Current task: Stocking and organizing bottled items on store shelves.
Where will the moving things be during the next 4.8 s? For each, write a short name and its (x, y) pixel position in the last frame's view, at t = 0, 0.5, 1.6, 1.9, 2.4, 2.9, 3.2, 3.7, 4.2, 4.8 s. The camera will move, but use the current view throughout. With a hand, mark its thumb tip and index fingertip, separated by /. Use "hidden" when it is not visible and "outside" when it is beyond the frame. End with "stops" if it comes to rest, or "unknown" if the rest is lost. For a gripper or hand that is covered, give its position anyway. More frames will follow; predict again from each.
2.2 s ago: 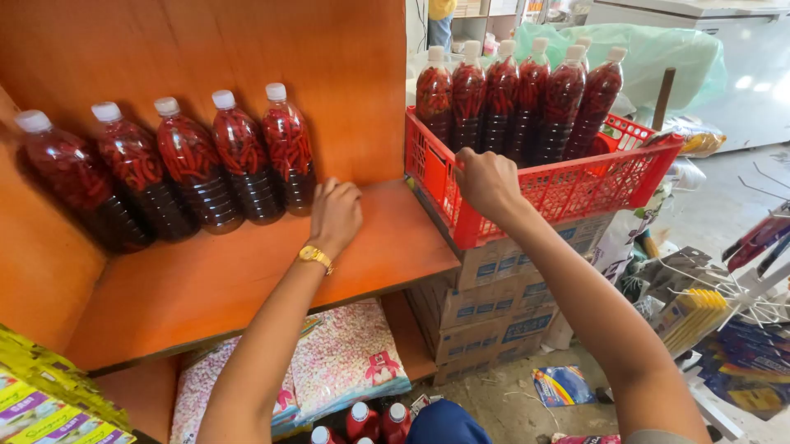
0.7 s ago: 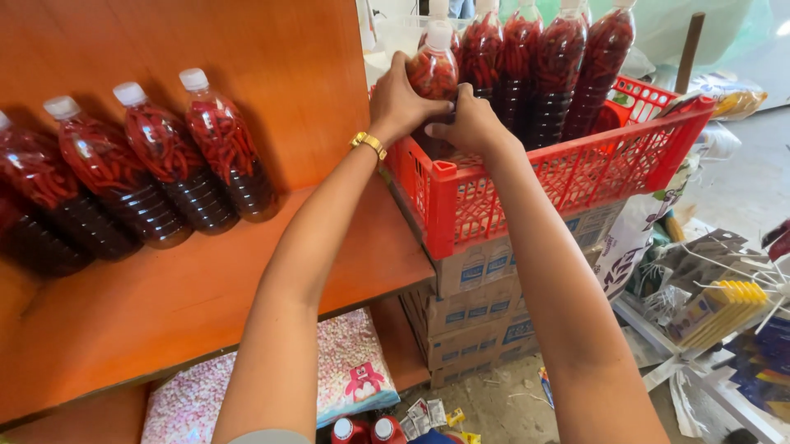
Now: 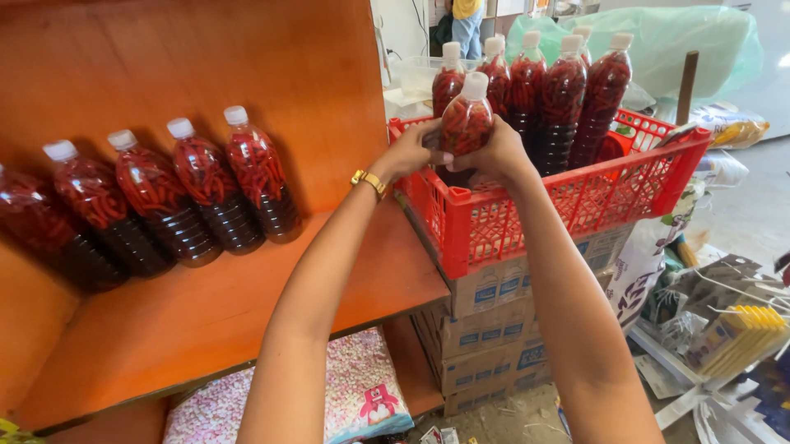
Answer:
chili vinegar bottle with white cap: (464, 130) (463, 104) (282, 239) (283, 231) (289, 213) (295, 185) (291, 168) (288, 168) stops
left hand: (450, 160)/(460, 122) (424, 119)/(434, 53) (272, 225)/(273, 194) (283, 257)/(269, 216) (292, 255)/(279, 221) (297, 231)/(285, 207) (292, 224)/(286, 206) (296, 231)/(290, 214) (295, 241)/(289, 216) (299, 245)/(287, 215)
right hand: (451, 165)/(470, 127) (449, 142)/(482, 57) (269, 258)/(296, 203) (284, 272)/(307, 217) (298, 288)/(321, 244) (298, 253)/(321, 221) (294, 226)/(326, 204) (303, 230)/(319, 206) (295, 228)/(306, 212) (300, 225)/(317, 209)

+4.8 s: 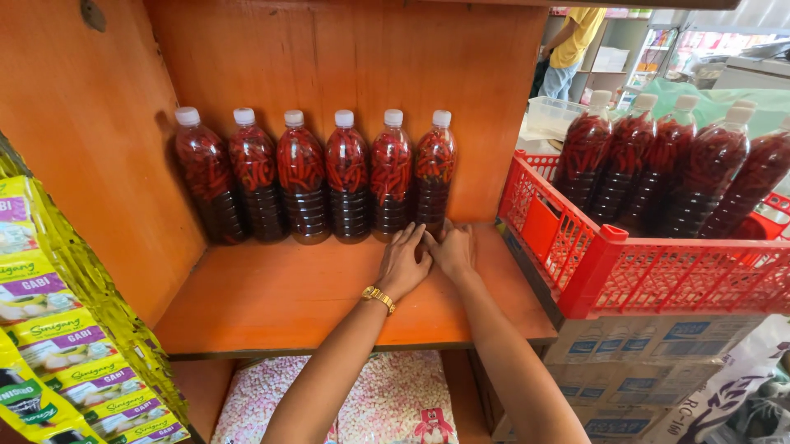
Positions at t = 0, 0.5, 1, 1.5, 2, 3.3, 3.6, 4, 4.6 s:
left hand: (426, 252)/(421, 222) (409, 249)/(390, 207) (411, 254)/(390, 207) (408, 247)/(390, 208) (412, 246)/(387, 206) (408, 247)/(404, 232) stops
right hand: (424, 234)/(441, 222) (416, 231)/(453, 189) (419, 235)/(451, 189) (421, 236)/(450, 193) stops

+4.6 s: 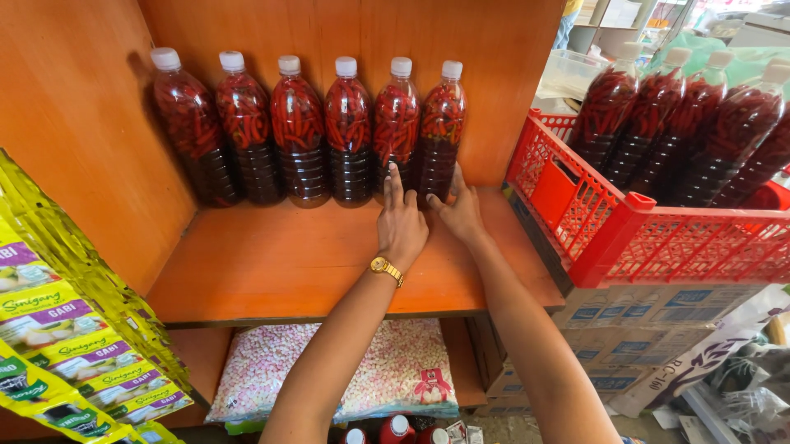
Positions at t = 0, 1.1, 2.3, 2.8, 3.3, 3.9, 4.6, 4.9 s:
chili vinegar bottle with white cap: (605, 109) (605, 109) (605, 109) (605, 109) (613, 115) (596, 121) (616, 131) (667, 130)
left hand: (415, 210)/(411, 199) (415, 211)/(412, 200) (420, 205)/(422, 197) (536, 186)/(541, 178) (648, 129)/(624, 112) (646, 124)/(597, 101) (665, 154)/(638, 108) (747, 169)/(742, 97)
right hand: (429, 198)/(454, 156) (429, 198)/(456, 158) (429, 202)/(452, 169) (572, 158)/(573, 145) (656, 193)/(643, 202) (670, 198)/(658, 212) (661, 177)/(688, 150) (678, 170)/(756, 128)

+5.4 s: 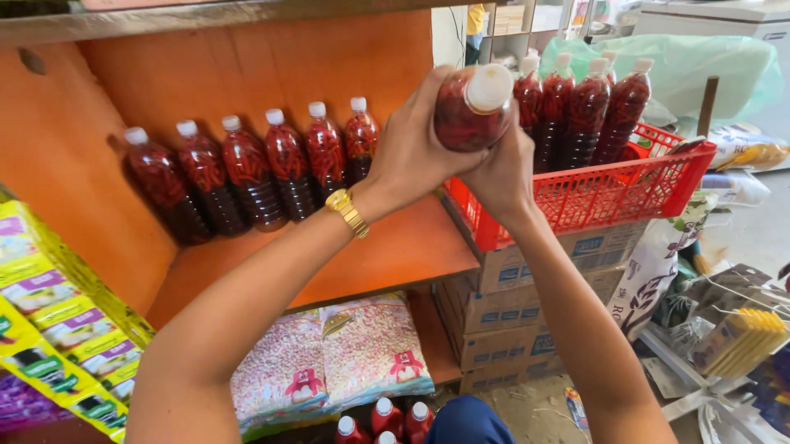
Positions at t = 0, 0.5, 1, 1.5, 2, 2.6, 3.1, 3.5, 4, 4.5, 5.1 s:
chili vinegar bottle with white cap: (469, 117) (413, 192) (407, 193) (408, 185) (410, 165) (402, 144) stops
left hand: (486, 152)/(461, 68) (424, 202)/(399, 166) (416, 197)/(389, 166) (411, 229)/(391, 194) (410, 210)/(388, 174) (402, 189)/(383, 174) (399, 192)/(387, 178) (401, 195)/(390, 181) (398, 193)/(386, 180) (397, 193)/(386, 181) (384, 193)/(375, 179)
right hand: (446, 141)/(484, 91) (391, 220)/(418, 188) (387, 225)/(417, 192) (392, 246)/(412, 217) (397, 216)/(415, 192) (399, 188)/(414, 175) (404, 189)/(412, 176) (411, 184)/(415, 179) (404, 179)/(404, 167) (402, 183)/(410, 167) (390, 197)/(412, 170)

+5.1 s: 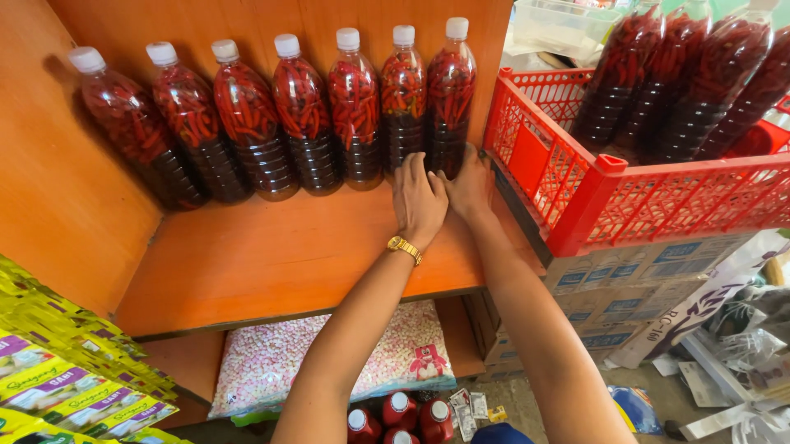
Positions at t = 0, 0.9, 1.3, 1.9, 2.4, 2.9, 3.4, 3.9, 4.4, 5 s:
left hand: (435, 173)/(423, 153) (434, 186)/(414, 157) (428, 188)/(404, 160) (431, 186)/(406, 159) (429, 184)/(419, 162) (452, 184)/(437, 164) (457, 185)/(441, 163) (458, 187)/(441, 167) (459, 186)/(441, 167) (456, 184)/(447, 169)
right hand: (437, 174)/(467, 141) (449, 175)/(481, 142) (445, 180)/(473, 145) (444, 179)/(476, 146) (445, 178)/(476, 145) (451, 178)/(475, 147) (450, 177)/(474, 149) (448, 182)/(473, 149) (455, 178)/(472, 149) (456, 184)/(472, 158)

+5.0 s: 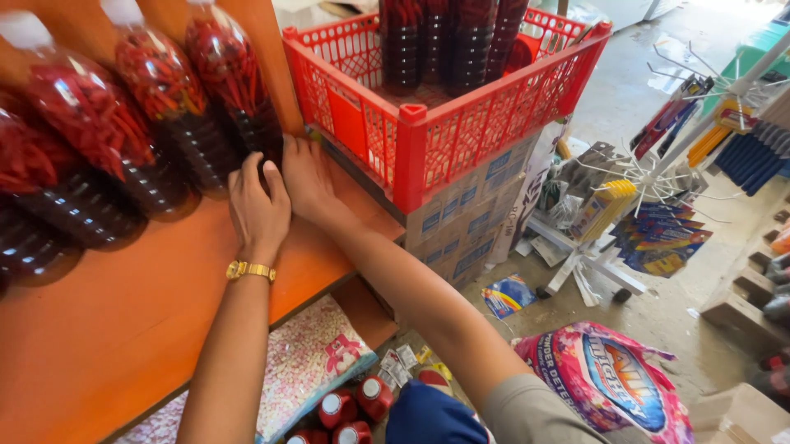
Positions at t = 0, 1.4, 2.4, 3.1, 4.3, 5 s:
chili vinegar bottle with white cap: (237, 84) (231, 62) stops
chili vinegar bottle with white cap: (472, 39) (472, 39) outside outside outside outside
left hand: (273, 164)/(258, 150) (488, 60)/(457, 79) (475, 28)/outside (366, 149)/(235, 18) outside outside
right hand: (281, 162)/(287, 128) outside/(504, 11) outside (309, 70)/outside outside outside

